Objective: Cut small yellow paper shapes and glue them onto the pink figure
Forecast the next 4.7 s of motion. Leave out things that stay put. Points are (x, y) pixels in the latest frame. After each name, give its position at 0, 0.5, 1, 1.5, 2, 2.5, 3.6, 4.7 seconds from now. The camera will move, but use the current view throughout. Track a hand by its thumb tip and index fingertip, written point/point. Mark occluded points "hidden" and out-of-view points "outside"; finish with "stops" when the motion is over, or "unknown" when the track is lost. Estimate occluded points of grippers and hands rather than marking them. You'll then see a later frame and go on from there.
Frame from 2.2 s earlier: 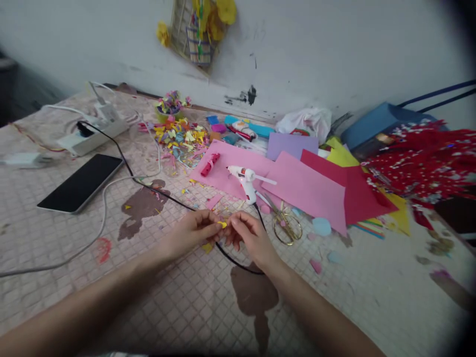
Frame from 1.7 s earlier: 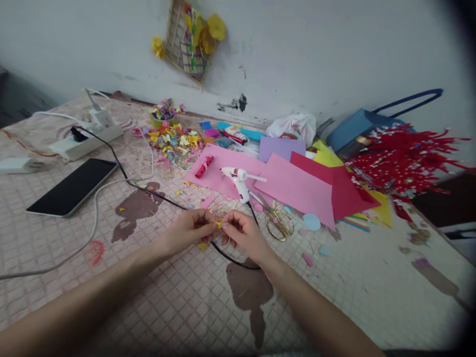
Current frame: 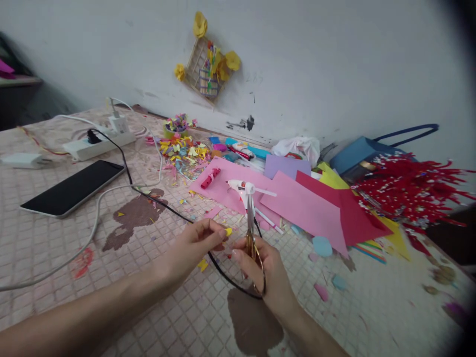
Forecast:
small yellow paper cutout: (228, 232) (233, 246) (228, 234) (223, 227) (223, 227) (222, 227) (222, 232) (221, 234)
gold-handled scissors: (252, 244) (252, 244) (248, 252) (244, 259) (244, 258) (244, 258) (248, 260) (250, 262)
left hand: (229, 231)/(225, 239) (236, 251)/(231, 252) (230, 232)/(224, 238) (224, 226)/(220, 233) (224, 226)/(221, 233) (225, 225)/(220, 233) (227, 229)/(219, 236) (226, 232)/(219, 235)
right hand: (233, 252)/(236, 255) (237, 247)/(239, 254) (240, 256)/(244, 272) (231, 265)/(247, 281) (233, 267)/(249, 281) (232, 265)/(249, 280) (241, 266)/(251, 283) (240, 272)/(259, 281)

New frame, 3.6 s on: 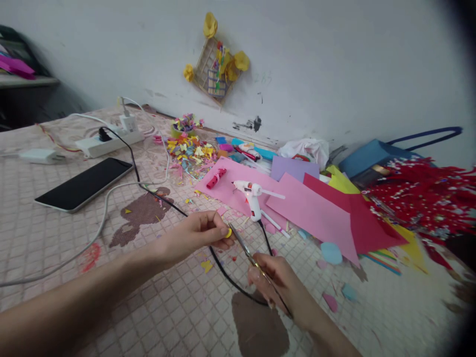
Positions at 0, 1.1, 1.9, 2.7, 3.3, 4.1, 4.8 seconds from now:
gold-handled scissors: (254, 264) (256, 266) (258, 266) (256, 266) (254, 265) (248, 263) (254, 253)
right hand: (247, 269)/(257, 287) (246, 275)/(265, 286) (250, 271)/(263, 287) (249, 269)/(263, 286) (246, 268)/(254, 287) (238, 263)/(252, 286) (248, 251)/(248, 271)

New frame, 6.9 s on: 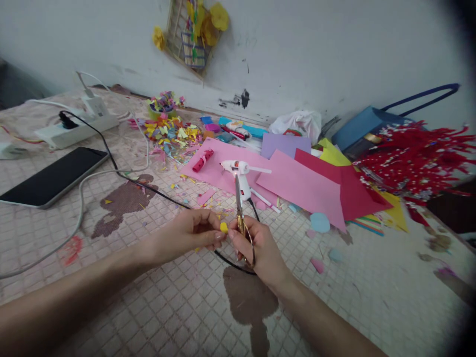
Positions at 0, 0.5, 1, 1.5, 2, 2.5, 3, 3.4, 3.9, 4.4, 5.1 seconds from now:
small yellow paper cutout: (224, 228) (223, 229) (213, 209) (212, 210) (212, 209) (212, 209) (212, 209) (226, 228) (226, 231) (214, 207) (213, 207)
gold-handled scissors: (241, 222) (239, 224) (244, 236) (245, 241) (245, 242) (245, 242) (245, 244) (244, 228) (242, 226) (235, 236) (234, 240)
left hand: (227, 236)/(222, 236) (226, 231)/(220, 235) (214, 210)/(209, 215) (213, 211)/(207, 215) (212, 210)/(207, 214) (212, 209)/(207, 213) (213, 210)/(208, 214) (227, 230)/(223, 234) (228, 232)/(223, 236) (214, 208)/(211, 215) (215, 210)/(210, 216)
right hand: (227, 230)/(229, 235) (225, 231)/(228, 237) (238, 240)/(244, 255) (241, 249)/(258, 262) (241, 248)/(257, 262) (240, 251)/(258, 260) (239, 256)/(248, 263) (226, 240)/(231, 242) (229, 236)/(235, 245) (235, 239)/(235, 257) (235, 244)/(237, 261)

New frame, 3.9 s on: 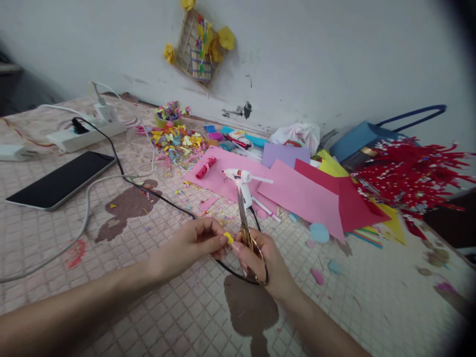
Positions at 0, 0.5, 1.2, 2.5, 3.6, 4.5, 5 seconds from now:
small yellow paper cutout: (229, 238) (218, 214) (218, 215) (216, 216) (218, 217) (217, 218) (223, 229)
gold-handled scissors: (246, 234) (240, 244) (239, 248) (236, 248) (239, 249) (279, 221) (281, 226)
left hand: (231, 240)/(225, 244) (219, 216)/(215, 222) (219, 217)/(214, 223) (218, 217)/(213, 225) (219, 217)/(215, 223) (219, 218)/(214, 222) (224, 229)/(221, 236)
right hand: (232, 244)/(238, 253) (238, 247)/(236, 265) (238, 251)/(239, 269) (232, 252)/(235, 270) (232, 253)/(242, 270) (281, 231)/(286, 235) (223, 236)/(220, 240)

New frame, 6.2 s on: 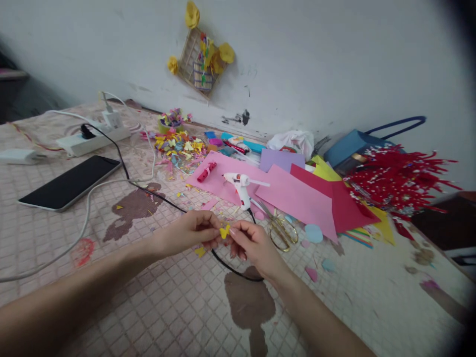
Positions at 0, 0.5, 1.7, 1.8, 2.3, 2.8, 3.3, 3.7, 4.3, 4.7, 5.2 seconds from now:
small yellow paper cutout: (225, 232) (210, 251) (201, 270) stops
pink and red paper figure: (207, 172) (207, 172) (207, 172) (205, 169) (202, 177) (198, 204) (194, 215) (195, 216) (198, 224) (200, 220) (197, 215)
left hand: (226, 233)/(221, 235) (209, 221)/(206, 226) (196, 178)/(196, 176) (203, 177)/(202, 168) (196, 189)/(195, 178) (190, 218)/(196, 204) (188, 229)/(199, 216) (189, 231)/(194, 227) (189, 236)/(195, 231) (191, 234)/(194, 231) (187, 233)/(191, 229)
right hand: (229, 230)/(228, 240) (215, 252)/(214, 257) (208, 266)/(205, 268) (208, 262)/(207, 264) (228, 238)/(229, 245) (226, 235)/(227, 243) (231, 229)/(232, 237) (231, 230)/(231, 237) (230, 230)/(231, 238) (224, 223)/(220, 209) (222, 218)/(217, 210)

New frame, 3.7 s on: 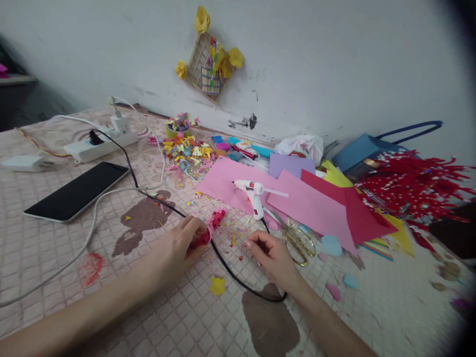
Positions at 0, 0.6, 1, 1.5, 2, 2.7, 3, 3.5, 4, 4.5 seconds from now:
pink and red paper figure: (210, 228) (214, 237) (215, 232) (212, 227) (211, 226) (209, 213) (214, 212) (213, 214) (217, 220) (218, 220)
white hot glue gun: (253, 192) (253, 192) (253, 192) (253, 192) (253, 192) (270, 204) (252, 227) (248, 235) (248, 231) (256, 221)
left hand: (203, 244)/(207, 240) (203, 249)/(209, 244) (205, 247)/(208, 244) (201, 246)/(204, 242) (200, 242)/(202, 236) (198, 228)/(199, 216) (203, 226)/(201, 222) (202, 223)/(201, 222) (204, 230)/(200, 227) (205, 232)/(205, 228)
right hand: (247, 243)/(247, 250) (245, 243)/(246, 252) (238, 235)/(233, 219) (237, 230)/(231, 221) (251, 208)/(256, 196) (264, 218)/(263, 225) (250, 241)/(247, 236) (247, 248)/(247, 248) (246, 246)/(244, 245) (251, 239)/(246, 228)

